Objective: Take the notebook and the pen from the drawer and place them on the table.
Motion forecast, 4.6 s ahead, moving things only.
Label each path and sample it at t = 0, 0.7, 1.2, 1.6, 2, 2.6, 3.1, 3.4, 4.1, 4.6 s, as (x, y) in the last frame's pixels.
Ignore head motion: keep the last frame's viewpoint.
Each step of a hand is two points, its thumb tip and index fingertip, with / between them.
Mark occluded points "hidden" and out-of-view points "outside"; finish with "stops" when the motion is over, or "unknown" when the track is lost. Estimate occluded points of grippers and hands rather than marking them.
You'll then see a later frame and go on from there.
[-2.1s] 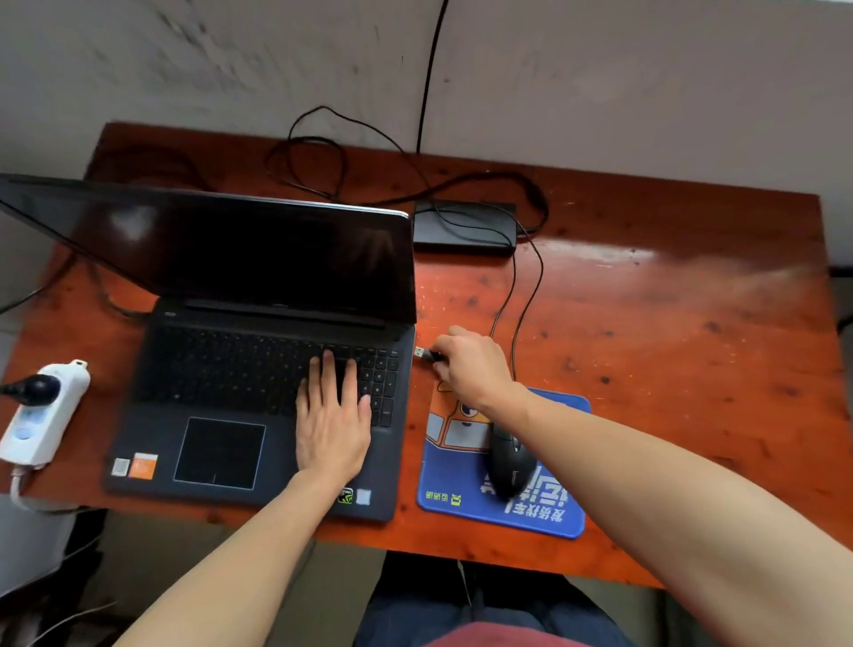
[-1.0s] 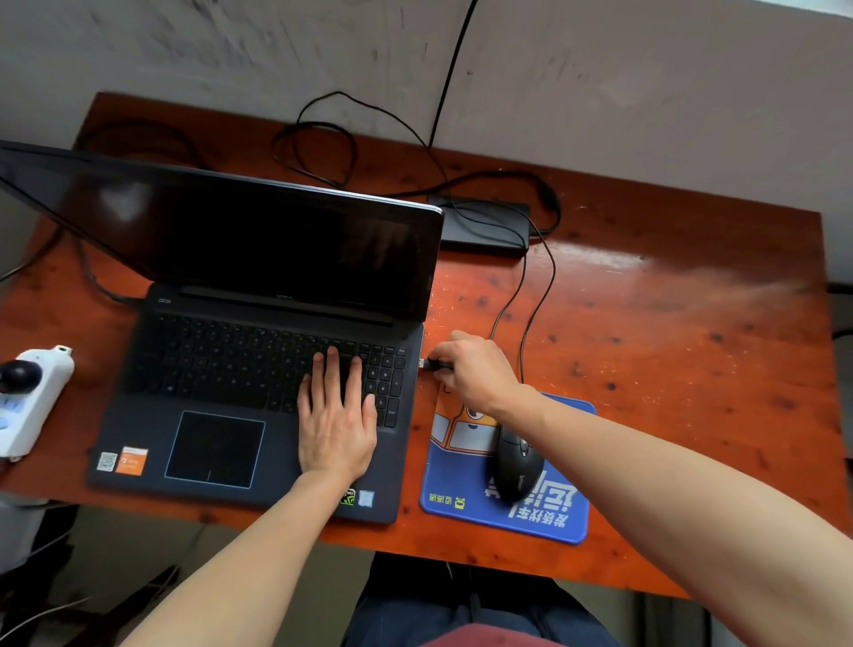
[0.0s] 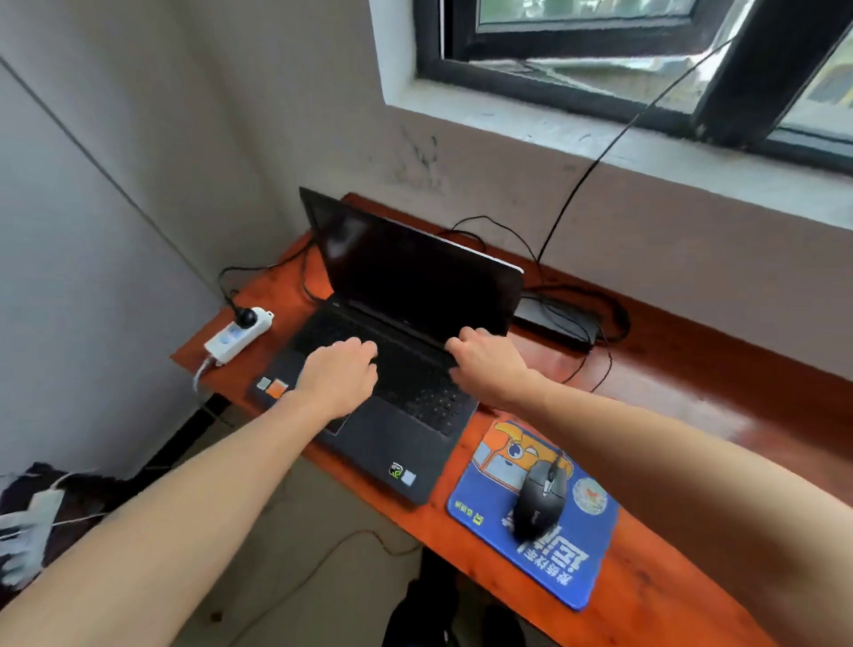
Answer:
left hand: (373, 359)/(369, 352) outside unknown
right hand: (453, 362)/(454, 348) outside unknown

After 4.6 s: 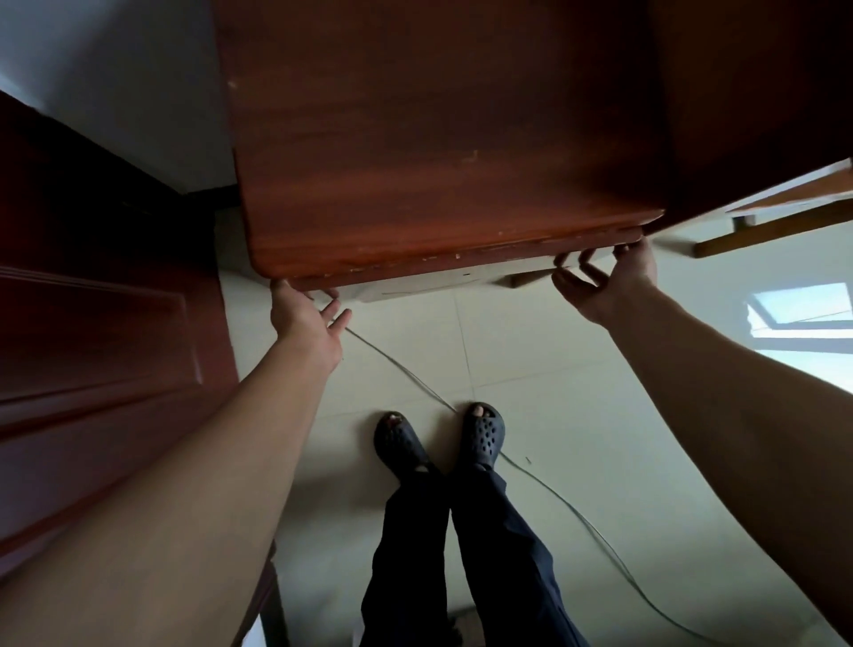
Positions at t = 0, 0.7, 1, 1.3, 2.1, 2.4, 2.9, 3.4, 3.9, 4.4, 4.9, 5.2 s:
wooden nightstand drawer: (464, 261) (465, 317) (457, 319) (464, 315) (461, 317) (449, 323) (460, 308) (458, 315) (464, 309) (460, 291) (479, 282) (482, 262)
gray ring-bound notebook: hidden (442, 305) (442, 305) (442, 305) (446, 302) (552, 329) (605, 388) (576, 376) (509, 327) (580, 363) (661, 387) (659, 393)
pen with black grip: hidden (544, 288) (544, 288) (541, 277) (543, 338) (674, 409) (687, 525) (615, 495) (538, 422) (629, 483) (684, 539) (711, 535)
left hand: (285, 277)/(316, 286) (358, 372)/(350, 372) (364, 377)/(358, 376) (364, 378)/(355, 376) (356, 369)/(350, 370) (333, 365)/(354, 353) (316, 326)/(360, 329) (373, 353)/(362, 360) (378, 341)/(382, 344) (415, 362)/(410, 338) (435, 337)/(455, 221) (421, 286)/(456, 215)
right hand: (614, 235)/(592, 235) (608, 347)/(599, 347) (616, 320)/(618, 297) (534, 294)/(547, 270) (472, 278)/(484, 295) (589, 336)/(581, 351) (636, 423)/(620, 434) (593, 413)/(569, 407) (521, 363)/(532, 355) (600, 407)/(607, 399) (669, 446)/(669, 422) (655, 442)/(674, 443)

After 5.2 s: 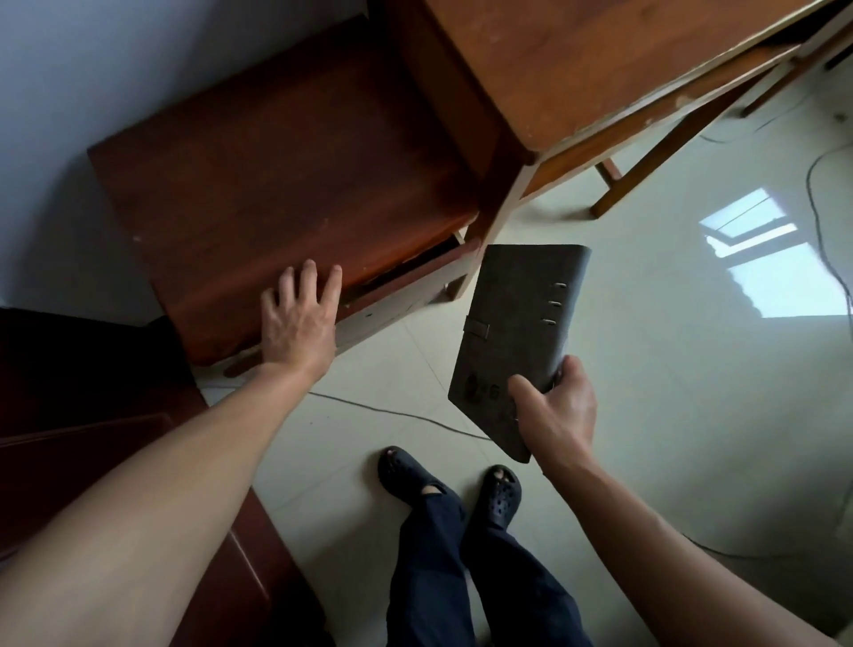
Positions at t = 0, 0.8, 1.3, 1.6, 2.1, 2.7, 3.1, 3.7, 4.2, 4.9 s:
wooden nightstand drawer: (367, 296) (350, 310) hidden hidden hidden hidden hidden hidden hidden hidden
gray ring-bound notebook: (517, 344) (505, 371) outside outside outside outside outside outside outside outside
pen with black grip: (566, 433) (573, 385) outside outside outside outside outside outside outside outside
left hand: (325, 331)/(329, 270) (405, 330)/(437, 209) outside outside outside outside outside outside outside outside
right hand: (517, 382)/(535, 377) (557, 432)/(567, 411) outside outside outside outside outside outside outside outside

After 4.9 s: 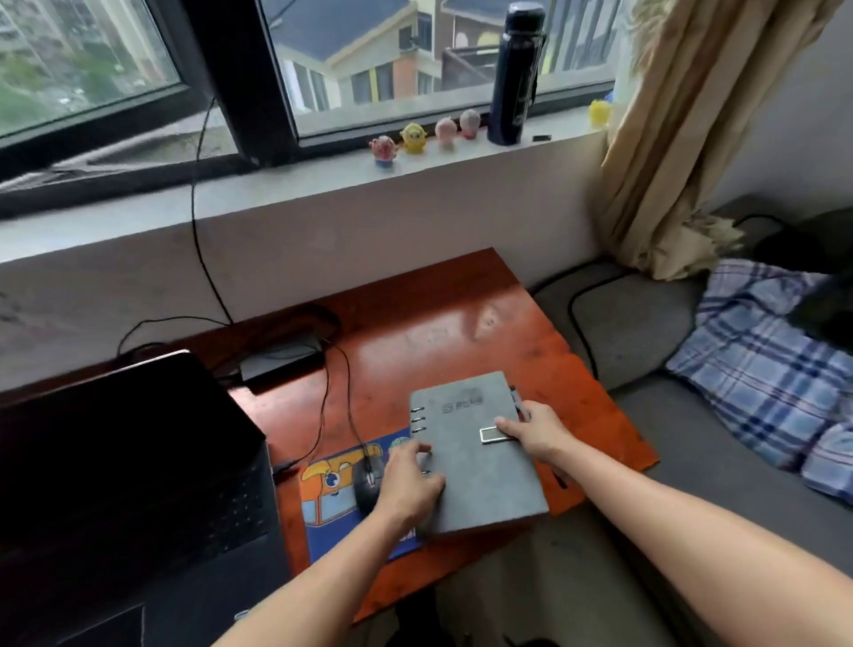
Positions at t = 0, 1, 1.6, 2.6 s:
gray ring-bound notebook: (476, 452) (494, 422) stops
pen with black grip: (536, 431) (544, 395) (537, 391) (539, 389)
left hand: (438, 477)/(432, 450) (499, 487)/(466, 434) (503, 487)/(468, 436) (506, 480)/(468, 439)
right hand: (495, 423)/(501, 420) (538, 394)/(541, 389) (536, 398)/(540, 387) (546, 416)/(540, 397)

